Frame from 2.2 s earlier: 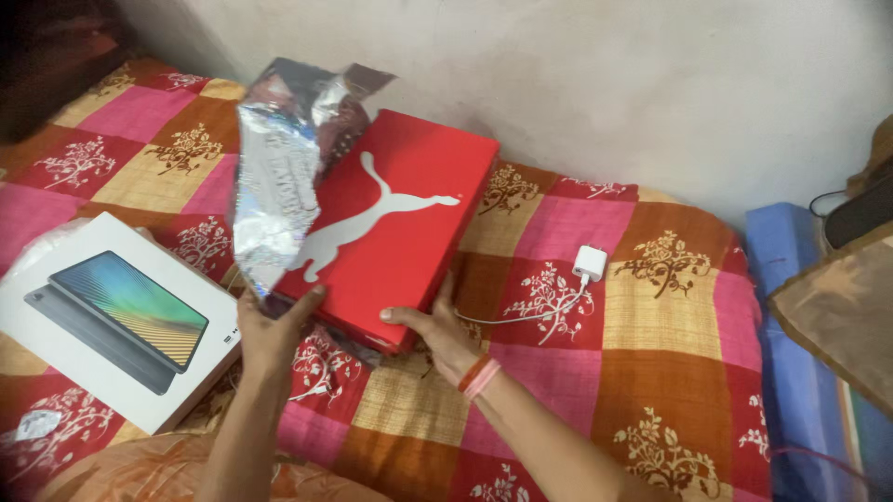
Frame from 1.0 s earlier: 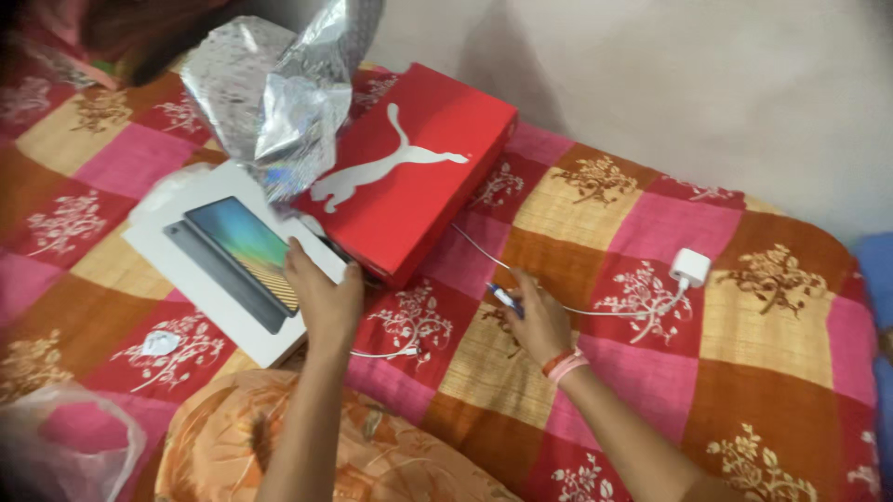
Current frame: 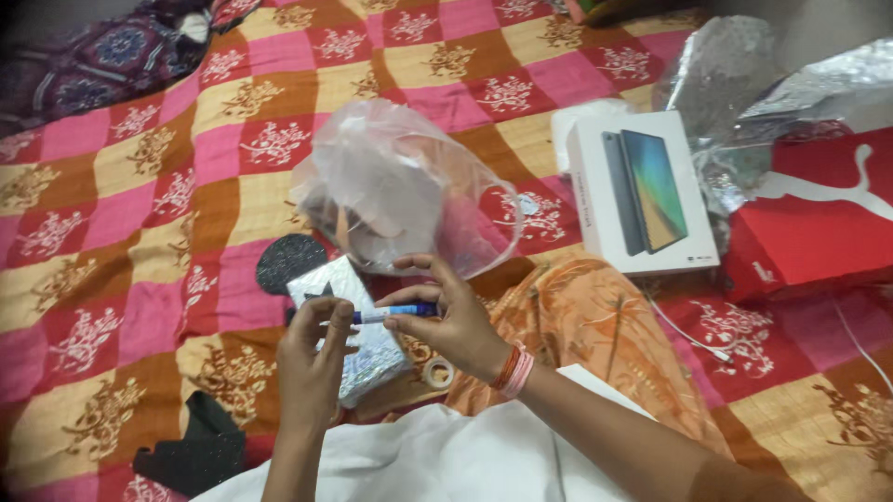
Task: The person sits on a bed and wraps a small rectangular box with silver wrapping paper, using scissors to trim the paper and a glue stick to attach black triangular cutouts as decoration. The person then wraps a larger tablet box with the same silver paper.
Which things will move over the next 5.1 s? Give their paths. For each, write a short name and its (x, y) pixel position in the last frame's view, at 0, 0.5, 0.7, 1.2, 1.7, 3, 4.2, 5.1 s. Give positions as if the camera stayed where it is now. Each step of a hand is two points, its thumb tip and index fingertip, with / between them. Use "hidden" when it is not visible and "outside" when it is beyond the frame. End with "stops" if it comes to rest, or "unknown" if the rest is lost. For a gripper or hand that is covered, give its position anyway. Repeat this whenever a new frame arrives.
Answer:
blue and white glue tube: (395, 312) (319, 297) (307, 276) (319, 268) (320, 268) (329, 271) (387, 283) (390, 284)
left hand: (344, 309)/(355, 312) (314, 305)/(321, 308) (254, 297)/(290, 328) (265, 303)/(280, 298) (309, 299)/(297, 294) (297, 294)/(290, 292) (304, 302)/(292, 293) (307, 318)/(299, 294)
right hand: (393, 324)/(399, 268) (348, 298)/(358, 268) (345, 277)/(365, 237) (357, 262)/(367, 247) (358, 259)/(366, 248) (365, 258)/(363, 260) (411, 276)/(411, 278) (409, 277)/(410, 280)

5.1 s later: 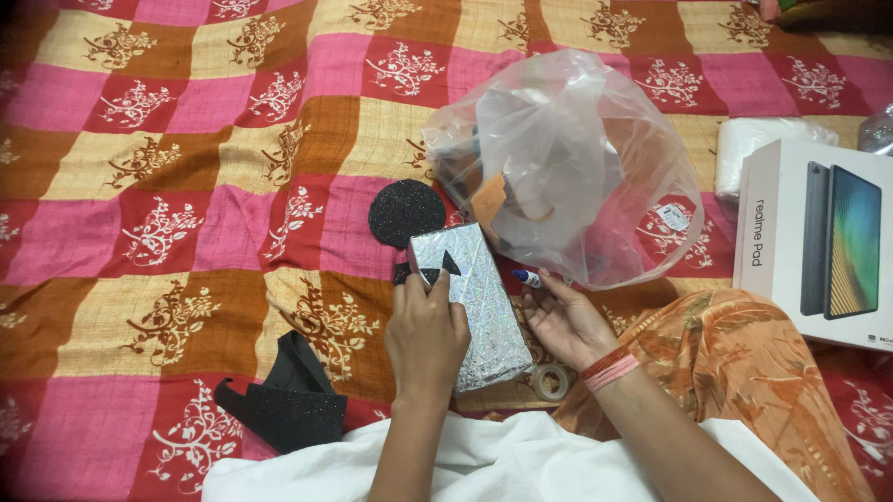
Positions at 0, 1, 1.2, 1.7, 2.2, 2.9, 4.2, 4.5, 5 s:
blue and white glue tube: (530, 279) (486, 312) (489, 308) (485, 312) (384, 295) (349, 356) stops
left hand: (450, 301)/(442, 270) (411, 299)/(420, 280) (426, 304)/(439, 279) (431, 300)/(438, 274) (347, 310)/(349, 289) (358, 308)/(350, 282) (445, 298)/(447, 291) (447, 301)/(446, 294) (452, 302)/(442, 298)
right hand: (546, 275)/(542, 277) (497, 304)/(512, 267) (491, 306)/(523, 255) (475, 308)/(513, 256) (429, 254)/(445, 205) (399, 280)/(382, 234) (492, 300)/(489, 261) (500, 309)/(510, 246) (507, 309)/(521, 234)

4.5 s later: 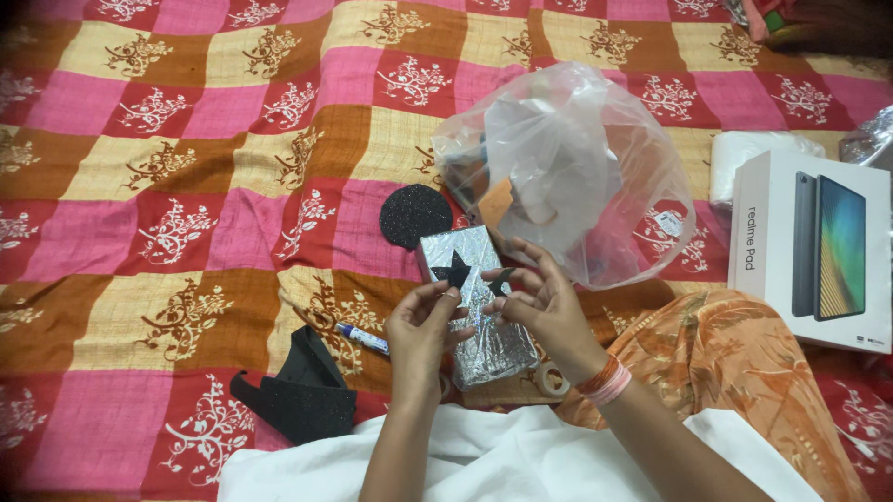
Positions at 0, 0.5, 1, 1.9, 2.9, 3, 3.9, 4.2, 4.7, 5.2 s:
black curved V-shaped cutout: (500, 280) (505, 288) hidden hidden hidden hidden (452, 253) (443, 256) (435, 253) (429, 254)
left hand: (454, 293)/(453, 288) (459, 294)/(449, 291) (441, 280)/(436, 261) (436, 282)/(436, 268) (436, 281)/(436, 269) (435, 281)/(435, 269) (439, 268)/(437, 257) (434, 267)/(432, 256) (423, 272)/(420, 255) (429, 281)/(418, 252)
right hand: (504, 300)/(513, 242) (510, 302)/(525, 231) (476, 303)/(480, 243) (468, 299)/(465, 238) (464, 292)/(471, 231) (463, 290)/(469, 229) (457, 266)/(458, 192) (455, 257)/(457, 201) (448, 246)/(441, 194) (440, 248)/(430, 193)

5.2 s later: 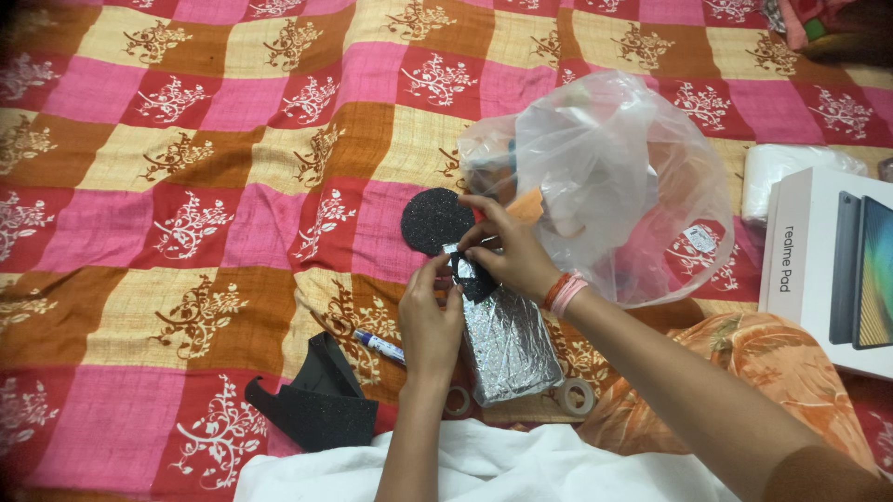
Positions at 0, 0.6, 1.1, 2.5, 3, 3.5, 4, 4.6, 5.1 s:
blue and white glue tube: (384, 347) (384, 347) (384, 347) (384, 347) (384, 347) (384, 347) (393, 356) (514, 351) (574, 346)
black curved V-shaped cutout: (458, 259) (455, 260) (457, 261) (527, 269) (535, 373) (541, 373) stops
left hand: (456, 288)/(446, 257) (455, 289)/(445, 256) (458, 289)/(445, 256) (455, 296)/(452, 271) (523, 390)/(521, 369) (533, 391)/(526, 377) (404, 362)/(410, 318) (527, 371)/(527, 341) (564, 388)/(549, 361)
right hand: (468, 254)/(462, 197) (465, 253)/(462, 195) (467, 256)/(461, 200) (547, 282)/(560, 238) (536, 354)/(530, 313) (546, 365)/(553, 319) (580, 338)/(593, 292) (556, 365)/(561, 301) (582, 354)/(565, 344)

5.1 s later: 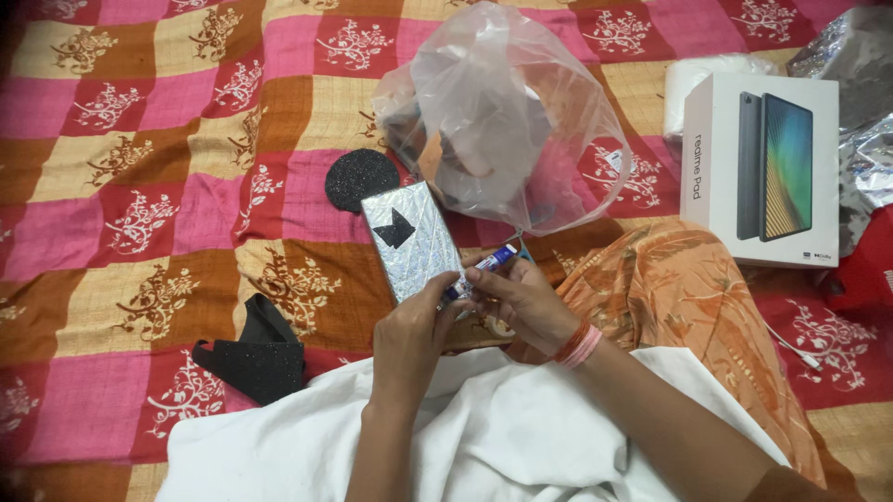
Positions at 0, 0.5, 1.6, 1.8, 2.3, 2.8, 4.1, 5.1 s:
blue and white glue tube: (481, 269) (527, 240) (469, 289) (473, 284) (513, 260) (513, 250) (423, 218) (487, 263)
black curved V-shaped cutout: (446, 290) (446, 290) (414, 282) (420, 286) (453, 284) (447, 282) (425, 289) (441, 280)
left hand: (463, 302)/(450, 282) (373, 270)/(394, 305) (405, 284)/(400, 285) (410, 284)/(404, 281) (444, 287)/(440, 286) (439, 294)/(438, 283) (363, 256)/(365, 225) (441, 288)/(443, 274)
right hand: (481, 272)/(472, 268) (530, 235)/(519, 233) (455, 302)/(458, 281) (459, 296)/(462, 275) (512, 253)/(513, 266) (512, 246)/(507, 249) (403, 235)/(402, 217) (484, 263)/(473, 256)

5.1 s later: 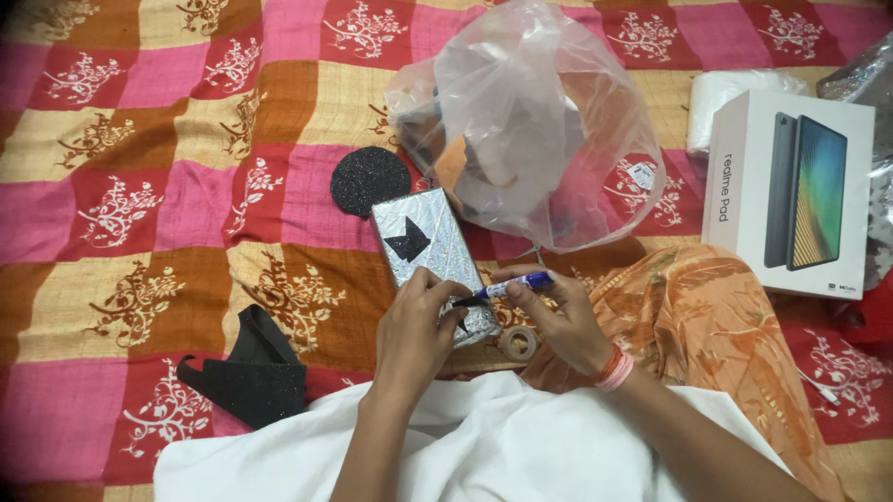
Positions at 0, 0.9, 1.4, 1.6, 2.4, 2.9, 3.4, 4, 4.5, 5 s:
blue and white glue tube: (512, 286) (525, 280) (506, 287) (519, 287) (482, 222) (441, 235) (451, 206) (447, 190) (452, 276) (452, 256)
black curved V-shaped cutout: (465, 304) (469, 302) (462, 302) (466, 303) (465, 309) (465, 309) (465, 309) (465, 309) (440, 305) (458, 313)
left hand: (463, 313)/(467, 298) (463, 305)/(460, 288) (459, 306)/(454, 283) (464, 316)/(457, 282) (395, 268)/(386, 245) (399, 274)/(397, 242) (398, 274)/(399, 243) (398, 274)/(397, 242) (402, 273)/(398, 245) (421, 288)/(418, 268)
right hand: (513, 289)/(499, 279) (514, 317)/(499, 278) (495, 315)/(484, 282) (499, 314)/(494, 284) (451, 250)/(455, 221) (451, 270)/(418, 237) (453, 233)/(431, 206) (450, 218)/(426, 192) (465, 305)/(428, 283) (460, 281)/(425, 260)

